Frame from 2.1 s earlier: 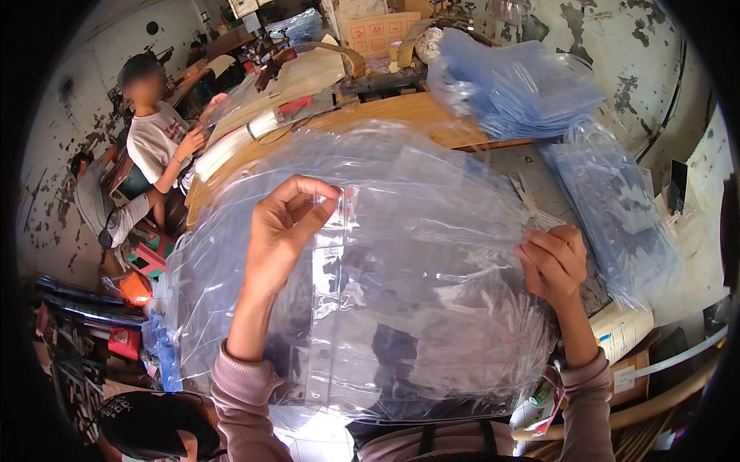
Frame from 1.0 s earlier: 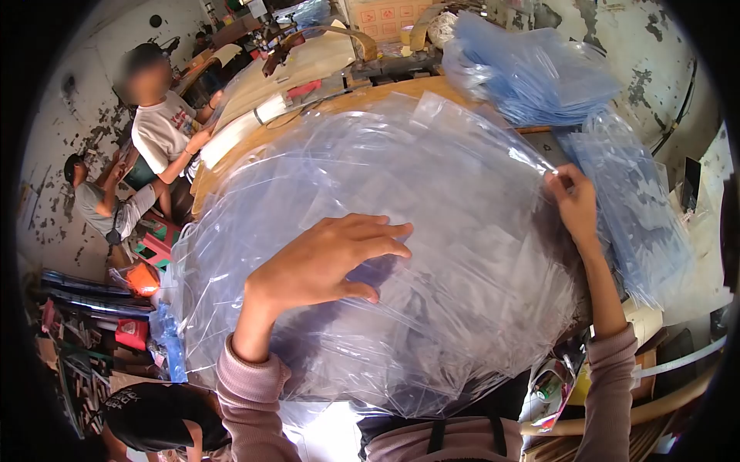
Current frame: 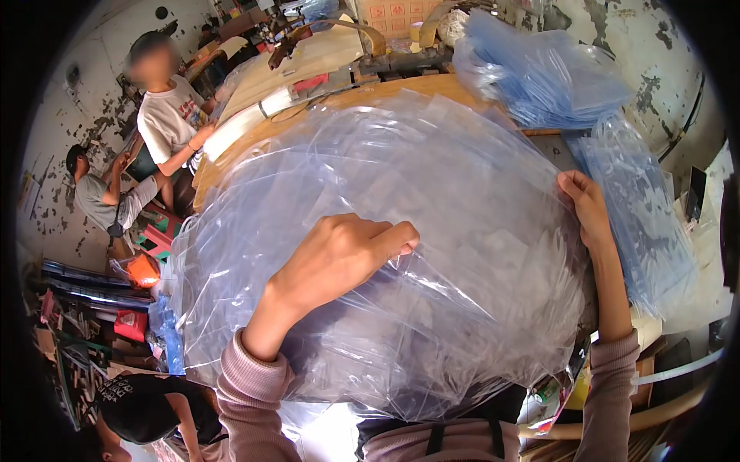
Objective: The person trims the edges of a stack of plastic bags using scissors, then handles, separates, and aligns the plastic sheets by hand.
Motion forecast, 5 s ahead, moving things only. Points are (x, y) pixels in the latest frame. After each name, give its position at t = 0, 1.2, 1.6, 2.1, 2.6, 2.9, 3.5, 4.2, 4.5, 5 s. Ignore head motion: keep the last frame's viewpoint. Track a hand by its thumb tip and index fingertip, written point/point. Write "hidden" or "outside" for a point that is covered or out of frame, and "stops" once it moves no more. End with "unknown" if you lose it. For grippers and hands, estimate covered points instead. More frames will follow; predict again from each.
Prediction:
clear plastic bag: (460, 199) (442, 168) (442, 168) hidden hidden hidden hidden hidden hidden hidden
clear plastic bag: (405, 326) (435, 341) (432, 332) (455, 341) (454, 345) (453, 346) (418, 335) (259, 80) (144, 226) hidden
left hand: (400, 249)/(400, 243) (386, 297)/(394, 267) (406, 267)/(390, 253) (405, 289)/(375, 278) (389, 310)/(383, 299) (381, 312)/(380, 295) (345, 287)/(337, 268) (102, 194)/(104, 181) (81, 357)/(78, 340) (459, 384)/(448, 364)
right hand: (560, 177)/(557, 186) (533, 300)/(527, 294) (557, 369)/(529, 328) (564, 328)/(539, 319) (549, 309)/(544, 311) (549, 308)/(543, 309) (542, 331)/(542, 321) (579, 306)/(599, 286) (586, 308)/(597, 294) (565, 254)/(568, 216)

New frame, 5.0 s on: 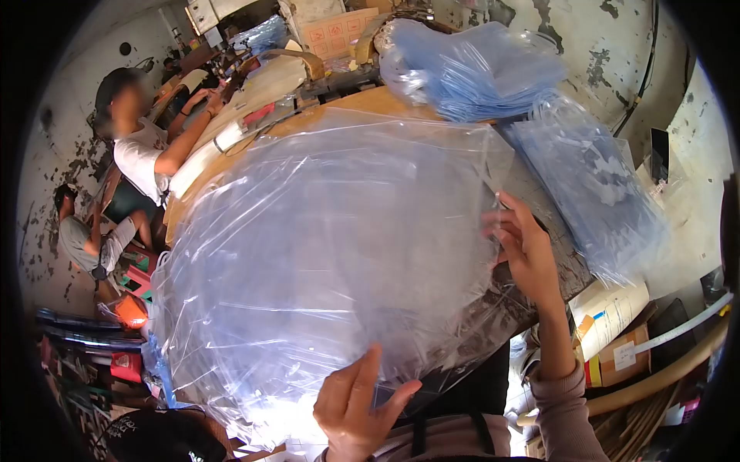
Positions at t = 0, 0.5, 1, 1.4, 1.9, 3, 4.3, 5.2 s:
black-handled scissors: hidden (512, 212) (563, 285) (455, 390) (456, 379) (452, 375) (446, 369) (530, 275)
clear plastic bag: (416, 243) (396, 249) (400, 248) (403, 249) (406, 249) (405, 249) (403, 248) (395, 251)
left hand: (395, 373)/(379, 355) (388, 367)/(405, 344) (413, 368)/(416, 356) (417, 376)/(428, 361) (443, 383)/(433, 364) (420, 381)/(430, 365) (418, 389)/(428, 377) (400, 383)/(398, 357)
right hand: (501, 239)/(497, 201) (521, 232)/(528, 205) (553, 318)/(555, 292) (446, 443)/(442, 413) (448, 429)/(447, 399) (449, 427)/(446, 394) (440, 425)/(443, 384) (521, 324)/(545, 283)

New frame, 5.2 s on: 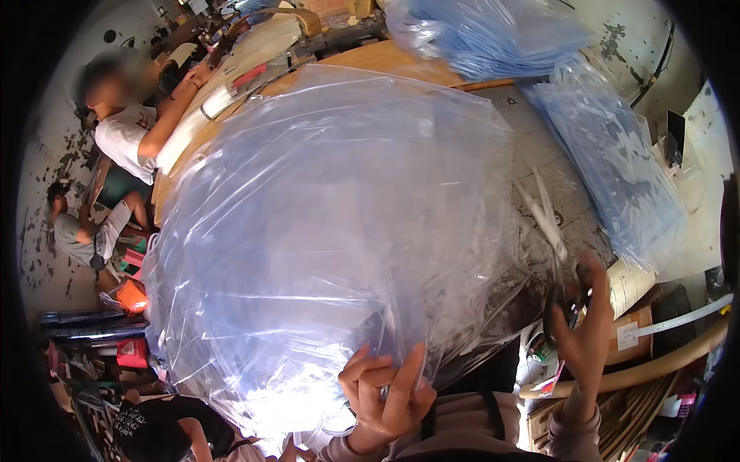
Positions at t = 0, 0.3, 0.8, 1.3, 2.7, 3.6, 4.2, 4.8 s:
black-handled scissors: (560, 254) (553, 227) stops
clear plastic bag: (416, 225) (420, 232) (468, 263) (617, 164) stops
clear plastic bag: hidden hidden hidden hidden (352, 251) (330, 246) (333, 232) (334, 237)
left hand: (419, 377)/(416, 349) (437, 392)/(444, 373) (490, 411)/(510, 403) (484, 434)/(501, 426) outside (251, 336)/(238, 311) (422, 355)/(418, 351) (479, 371)/(473, 359)
right hand: (547, 308)/(575, 264) (555, 264)/(579, 237) (511, 313)/(513, 269) (719, 235)/(721, 217) (398, 311)/(396, 283) (458, 268)/(449, 252) (449, 309)/(474, 238) (479, 302)/(476, 224)

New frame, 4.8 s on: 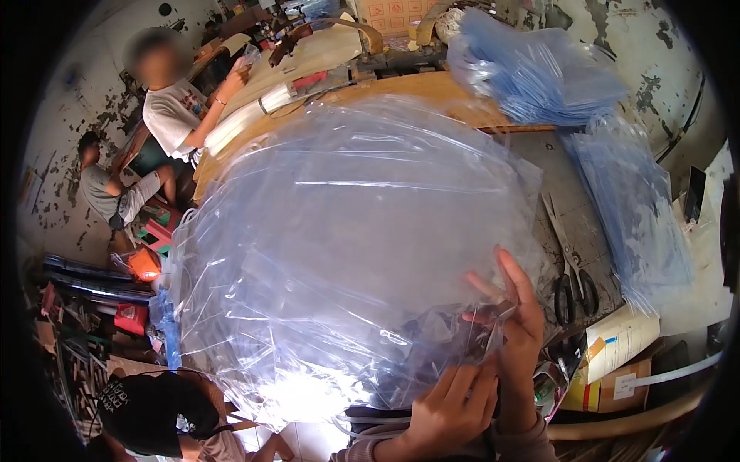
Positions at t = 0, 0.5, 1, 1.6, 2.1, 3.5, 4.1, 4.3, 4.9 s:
clear plastic bag: (387, 243) (380, 246) (374, 243) (385, 243) (379, 238) (366, 252) (380, 238) stops
left hand: (492, 380)/(489, 368) (497, 373)/(496, 328) (482, 394)/(498, 356) (444, 369)/(447, 357) (443, 366)/(446, 359) (440, 344)/(437, 344) (434, 346)/(438, 343) (436, 345)/(437, 349) (440, 345)/(444, 344)
right hand: (501, 319)/(508, 251) (489, 279)/(507, 206) (497, 269)/(516, 204) (497, 308)/(492, 265) (467, 333)/(471, 278) (452, 380)/(443, 297) (489, 345)/(470, 297) (490, 343)/(467, 299) (479, 359)/(467, 309)

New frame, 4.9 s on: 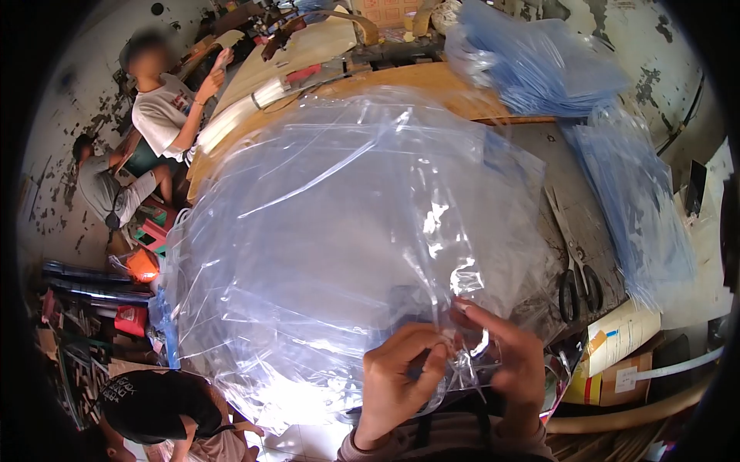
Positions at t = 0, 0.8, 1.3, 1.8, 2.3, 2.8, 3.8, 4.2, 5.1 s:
clear plastic bag: (376, 237) (332, 266) (391, 256) (416, 257) (414, 252) (398, 238) (655, 204) (639, 208) (630, 207)
clear plastic bag: hidden hidden hidden hidden hidden hidden (388, 261) (388, 261) (408, 247)
left hand: (442, 347)/(447, 345) (328, 399)/(313, 381) (421, 373)/(425, 354) (408, 365)/(401, 339) (400, 364)/(395, 339) (374, 401)/(338, 343) (291, 431)/(297, 378) (458, 384)/(447, 340) (422, 342)/(413, 316)
right hand: (484, 361)/(470, 309) (402, 411)/(409, 375) (492, 365)/(476, 334) (502, 334)/(484, 312) (498, 334)/(479, 313) (395, 442)/(381, 376) (714, 279)/(715, 263) (686, 287)/(693, 288) (467, 374)/(468, 355)

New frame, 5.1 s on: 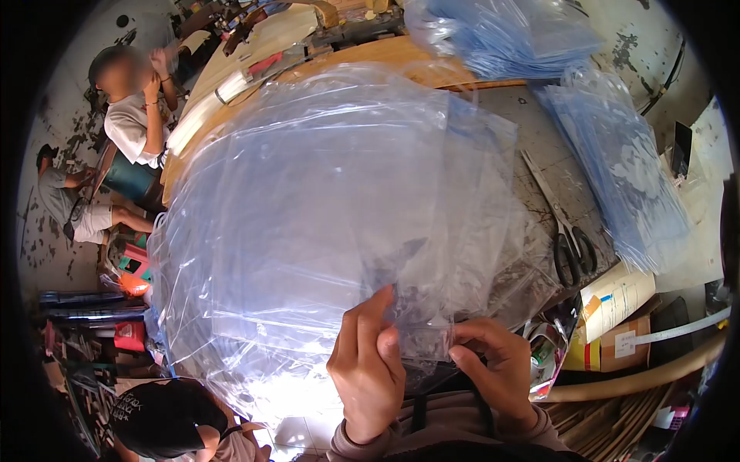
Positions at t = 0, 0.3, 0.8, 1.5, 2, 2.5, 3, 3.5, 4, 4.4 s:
black-handled scissors: (565, 226) (565, 226) (565, 226) (565, 226) (565, 226) (565, 226) (565, 226) (565, 226) (565, 246) (505, 354)
clear plastic bag: (364, 219) (366, 224) (350, 219) (316, 229) (314, 227) (304, 233) (306, 230) (336, 207) (356, 204) (364, 200)
left hand: (392, 321)/(384, 293) (351, 326)/(333, 292) (350, 340)/(327, 308) (392, 343)/(416, 305) (434, 330)/(420, 285) (422, 328)/(423, 281) (425, 328)/(427, 282) (413, 329)/(432, 286) (443, 330)/(432, 294) (429, 335)/(439, 322)
right hand: (451, 351)/(449, 330) (454, 345)/(451, 326) (455, 332)/(457, 319) (454, 316)/(457, 308) (452, 319)/(460, 320) (451, 319)/(465, 322) (452, 320)/(469, 321) (573, 244)/(590, 226) (578, 286)/(591, 248) (491, 408)/(490, 357)

